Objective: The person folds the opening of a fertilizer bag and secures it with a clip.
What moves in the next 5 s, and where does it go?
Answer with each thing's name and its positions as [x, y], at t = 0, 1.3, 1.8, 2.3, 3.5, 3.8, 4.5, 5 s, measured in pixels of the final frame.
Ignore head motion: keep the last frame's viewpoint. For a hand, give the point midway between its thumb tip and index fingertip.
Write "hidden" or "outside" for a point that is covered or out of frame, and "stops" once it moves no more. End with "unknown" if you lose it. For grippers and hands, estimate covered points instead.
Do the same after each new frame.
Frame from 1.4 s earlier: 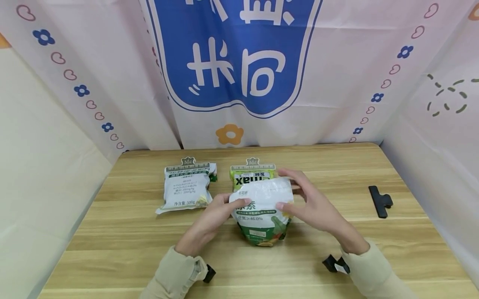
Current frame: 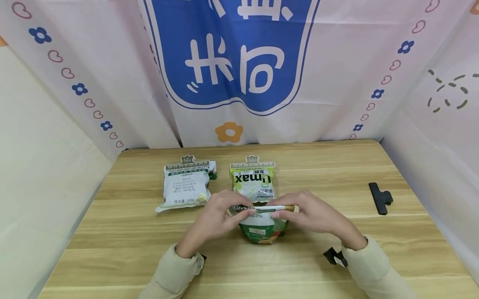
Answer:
left hand: [248, 211] [244, 210] [246, 215] [253, 219] stops
right hand: [262, 212] [268, 212] [270, 214] [271, 214] [282, 198] [293, 191] [337, 178] [360, 181]

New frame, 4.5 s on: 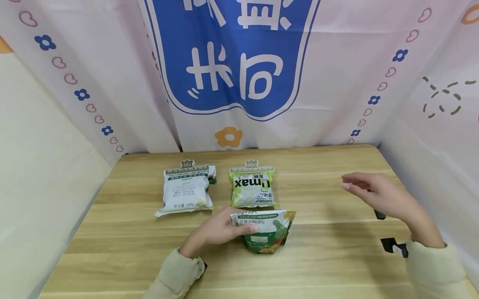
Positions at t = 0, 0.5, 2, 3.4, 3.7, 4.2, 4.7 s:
black plastic bag clip: [377, 204] [377, 204] [378, 202] [366, 196] [361, 194] [351, 192] [342, 191]
right hand: [335, 183] [358, 185] [375, 205] [362, 197] [357, 194] [347, 190] [336, 189]

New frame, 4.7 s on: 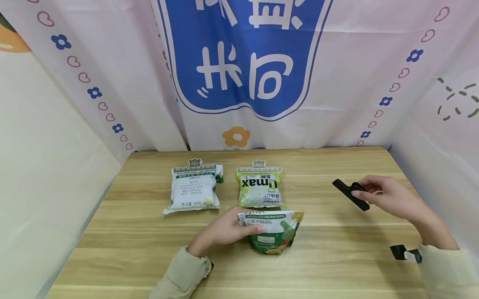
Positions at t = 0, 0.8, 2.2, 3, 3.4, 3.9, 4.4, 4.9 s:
black plastic bag clip: [352, 194] [337, 194] [319, 194] [304, 200] [297, 201] [292, 204] [287, 208] [282, 209]
right hand: [345, 191] [331, 191] [311, 192] [298, 200] [291, 203] [281, 207] [276, 210] [271, 211]

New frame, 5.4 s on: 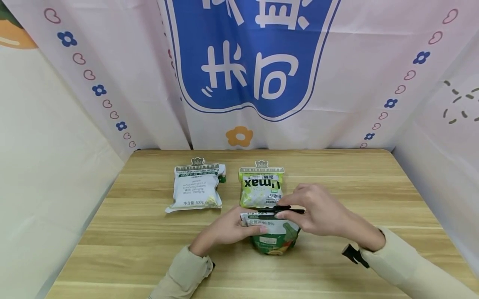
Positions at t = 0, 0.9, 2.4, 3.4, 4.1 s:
right hand: [270, 212] [266, 215] [272, 215] [275, 227] [276, 230]

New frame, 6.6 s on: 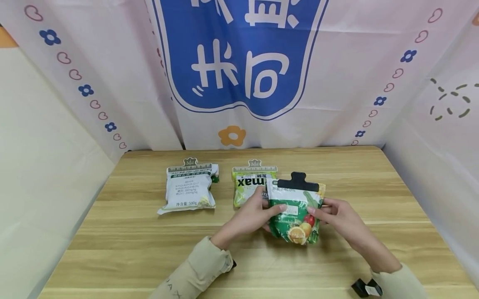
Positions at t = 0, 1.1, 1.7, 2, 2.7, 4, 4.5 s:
green and white fertilizer bag with fruit picture: [295, 211] [307, 205] [312, 199] [313, 196] [314, 191] stops
black plastic bag clip: [298, 183] [309, 178] [314, 173] stops
left hand: [271, 196] [279, 188] [284, 184] [287, 183] [290, 180] [302, 189] [304, 192]
right hand: [301, 205] [319, 197] [324, 191] [324, 188] [323, 183] stops

